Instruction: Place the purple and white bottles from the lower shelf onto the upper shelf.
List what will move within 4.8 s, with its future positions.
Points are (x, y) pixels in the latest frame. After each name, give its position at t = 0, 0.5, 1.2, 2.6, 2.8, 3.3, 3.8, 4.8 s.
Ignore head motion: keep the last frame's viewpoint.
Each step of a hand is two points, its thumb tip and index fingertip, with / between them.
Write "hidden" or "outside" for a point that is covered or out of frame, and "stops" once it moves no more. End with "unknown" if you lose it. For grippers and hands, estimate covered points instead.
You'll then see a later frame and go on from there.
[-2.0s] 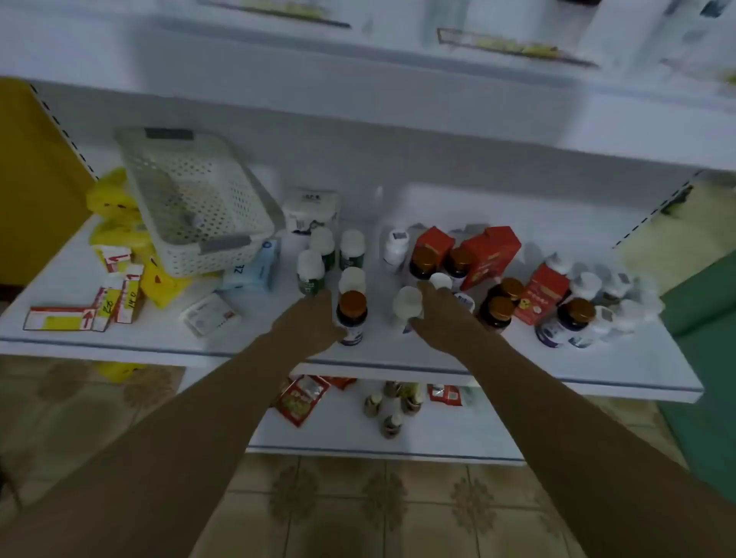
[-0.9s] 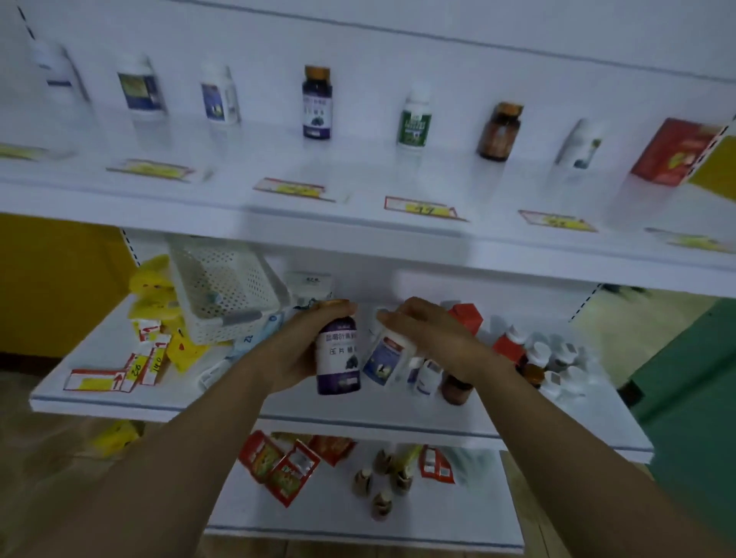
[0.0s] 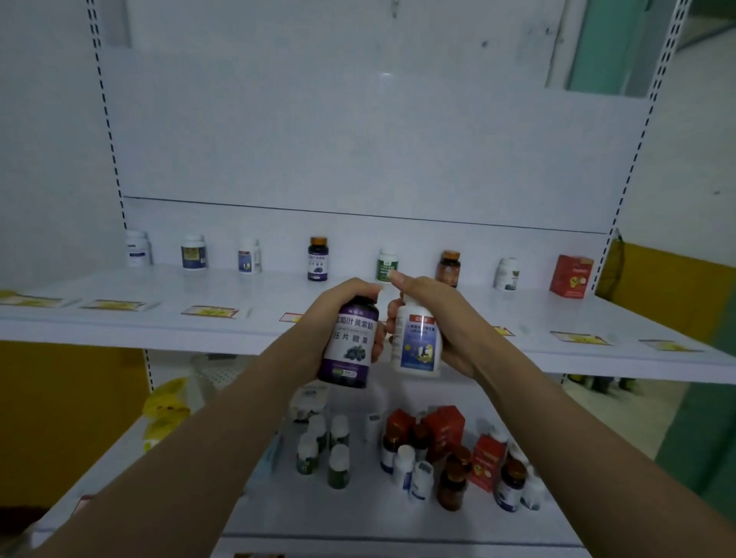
purple bottle with orange cap: (350, 339) (350, 319) (281, 286) (313, 264) stops
white bottle with blue label: (417, 337) (412, 311) (346, 286) (341, 273) (331, 268) (267, 258) stops
left hand: (384, 293)/(379, 314) (381, 267)/(376, 287) (300, 236)/(300, 248) (324, 246)/(309, 240) (320, 237)/(311, 239) (242, 269)/(231, 266) (226, 275)/(214, 273) (237, 270)/(224, 268)
right hand: (387, 277)/(398, 291) (386, 261)/(385, 279) (325, 249)/(322, 261) (319, 251)/(328, 253) (311, 246)/(317, 249) (249, 237)/(259, 238) (252, 243)/(267, 237) (262, 248)/(276, 239)

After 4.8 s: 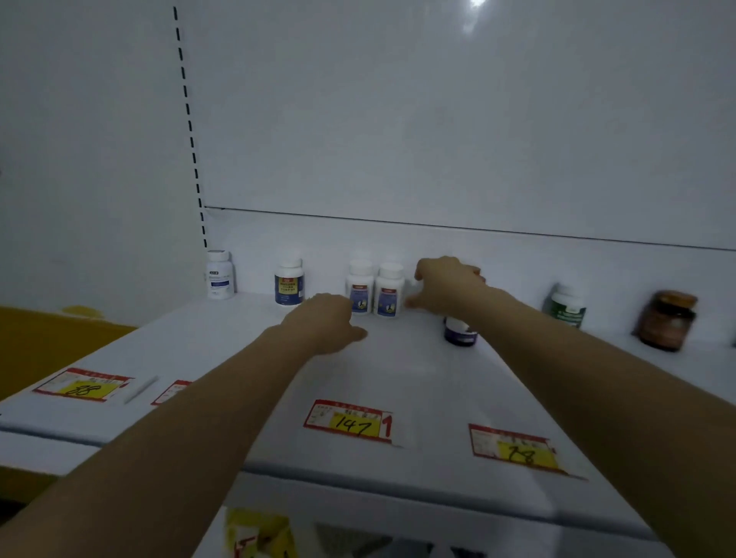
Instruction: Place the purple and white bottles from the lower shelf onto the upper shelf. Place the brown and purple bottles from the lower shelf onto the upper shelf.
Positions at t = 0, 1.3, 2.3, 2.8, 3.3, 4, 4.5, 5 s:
left hand: (368, 328)/(344, 320) outside outside outside outside unknown
right hand: (405, 294)/(419, 276) outside outside outside outside unknown

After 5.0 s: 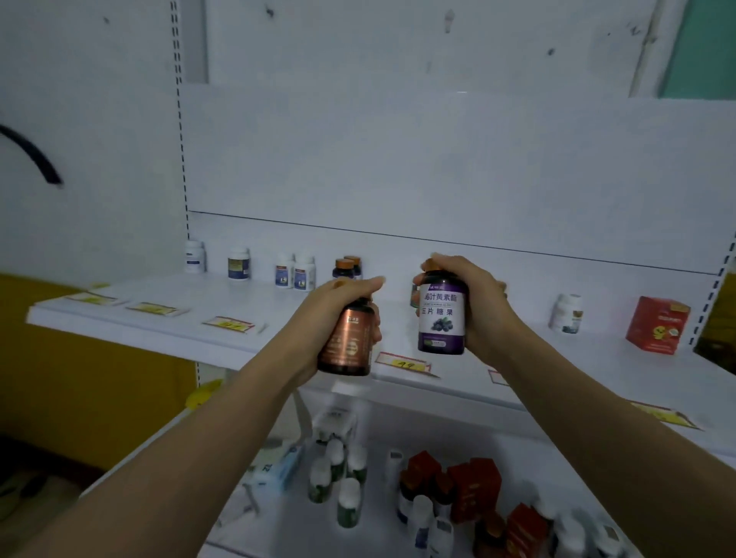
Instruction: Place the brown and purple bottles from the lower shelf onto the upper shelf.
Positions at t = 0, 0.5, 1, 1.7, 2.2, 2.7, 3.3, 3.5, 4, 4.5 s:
brown bottle with orange cap: (347, 333) (316, 284) (300, 275) (300, 278) (360, 290) (504, 316) (517, 307) (514, 308) (512, 306) (519, 305)
purple bottle with orange cap: (442, 308) (377, 282) (369, 284) stops
left hand: (388, 286)/(374, 298) (341, 249)/(334, 261) (321, 244)/(317, 254) (322, 250)/(316, 257) (383, 259)/(378, 267) (526, 288)/(517, 293) (538, 289)/(518, 282) (536, 290)/(513, 286) (534, 291)/(511, 279) (525, 301)/(507, 297)
right hand: (430, 259)/(424, 271) (369, 249)/(368, 253) (364, 266)/(373, 259) (370, 280)/(383, 272) (418, 313)/(435, 309) (546, 330)/(557, 327) (554, 331)/(552, 326) (552, 329)/(549, 325) (552, 331)/(548, 325) (567, 336)/(564, 330)

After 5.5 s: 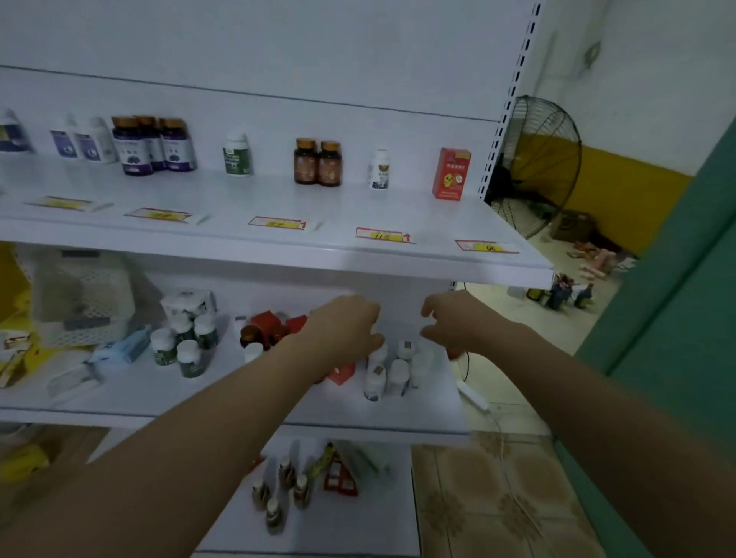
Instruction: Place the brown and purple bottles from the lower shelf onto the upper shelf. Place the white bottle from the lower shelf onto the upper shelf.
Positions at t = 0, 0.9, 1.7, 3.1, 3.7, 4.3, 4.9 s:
white bottle with dark green print: (375, 381) (377, 381) (349, 362) (397, 150) (412, 161) (412, 155) (414, 155)
white bottle with blue label: (398, 377) (395, 377) (397, 362) (466, 164) (458, 160) (443, 161) (440, 168)
left hand: (383, 330)/(370, 321) (381, 389)/(378, 369) (373, 340)/(369, 333) (424, 135)/(412, 140) (420, 169)/(410, 163) (413, 162)/(399, 155) (407, 163)/(398, 160)
right hand: (424, 327)/(427, 314) (396, 377)/(391, 357) (384, 315)/(373, 337) (445, 110)/(441, 142) (434, 132)/(435, 153) (425, 133)/(423, 153) (423, 141)/(421, 161)

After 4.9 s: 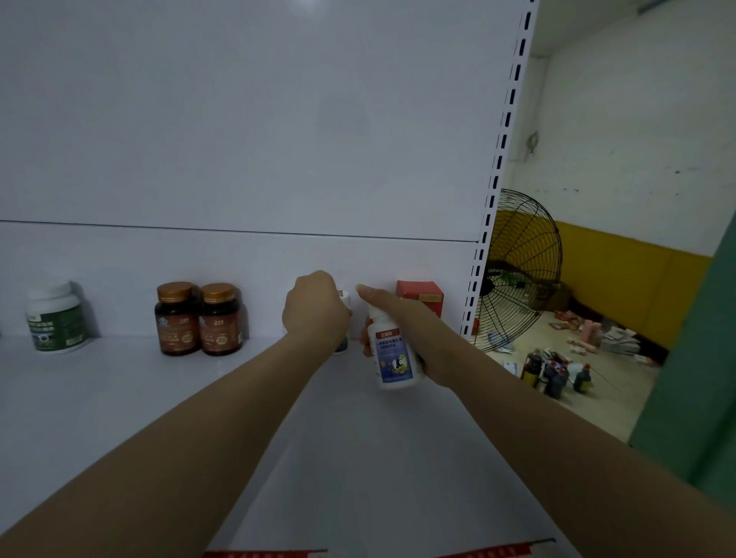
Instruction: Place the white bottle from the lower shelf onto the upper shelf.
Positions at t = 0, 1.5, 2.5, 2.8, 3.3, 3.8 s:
white bottle with blue label: (392, 349) outside outside outside outside outside
left hand: (344, 308)/(330, 302) outside outside outside outside outside
right hand: (359, 289)/(360, 322) outside outside outside outside outside

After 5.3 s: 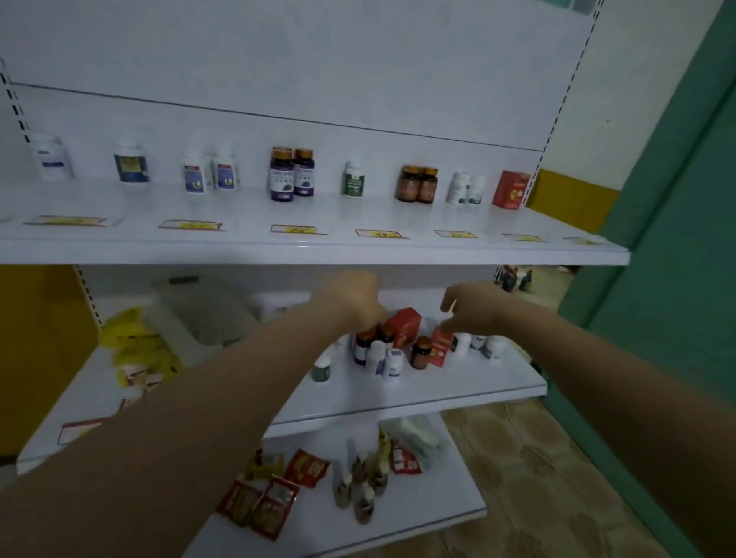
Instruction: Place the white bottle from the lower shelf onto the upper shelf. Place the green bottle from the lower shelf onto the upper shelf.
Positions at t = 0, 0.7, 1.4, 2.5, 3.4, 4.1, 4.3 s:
green bottle with white cap: (291, 358) (291, 358) (295, 360) (305, 233) (347, 171) (365, 185) (359, 183)
green bottle with white cap: (321, 368) (321, 368) (319, 366) (356, 225) (411, 173) (390, 187) (383, 184)
left hand: (389, 306)/(372, 296) (294, 378)/(281, 374) (300, 359)/(288, 349) (340, 201)/(337, 205) (364, 151)/(359, 148) (381, 174)/(367, 170) (374, 173)/(357, 169)
right hand: (437, 325)/(443, 310) (354, 384)/(358, 359) (311, 364)/(317, 344) (340, 181)/(318, 199) (397, 142)/(401, 156) (381, 175)/(388, 174) (377, 173)/(383, 172)

